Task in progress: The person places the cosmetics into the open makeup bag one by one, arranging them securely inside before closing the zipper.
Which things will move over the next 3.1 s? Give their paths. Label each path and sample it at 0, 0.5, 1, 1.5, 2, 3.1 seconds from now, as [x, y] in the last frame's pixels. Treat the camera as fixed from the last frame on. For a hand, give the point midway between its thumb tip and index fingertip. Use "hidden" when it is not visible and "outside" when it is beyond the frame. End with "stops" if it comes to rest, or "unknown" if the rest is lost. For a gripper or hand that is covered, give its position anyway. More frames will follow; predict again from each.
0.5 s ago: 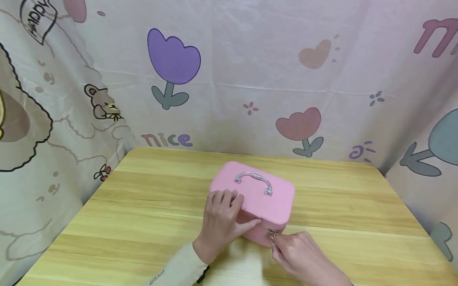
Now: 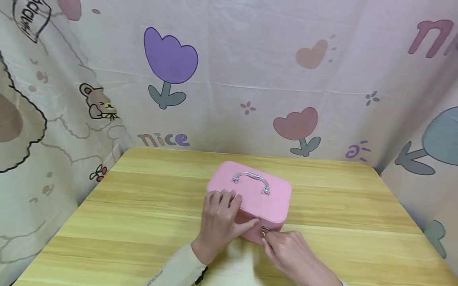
left hand: [246, 214] [197, 193] [210, 200] [219, 187] [226, 178] unknown
right hand: [265, 249] [295, 200] [275, 185] [278, 195] [269, 218] unknown

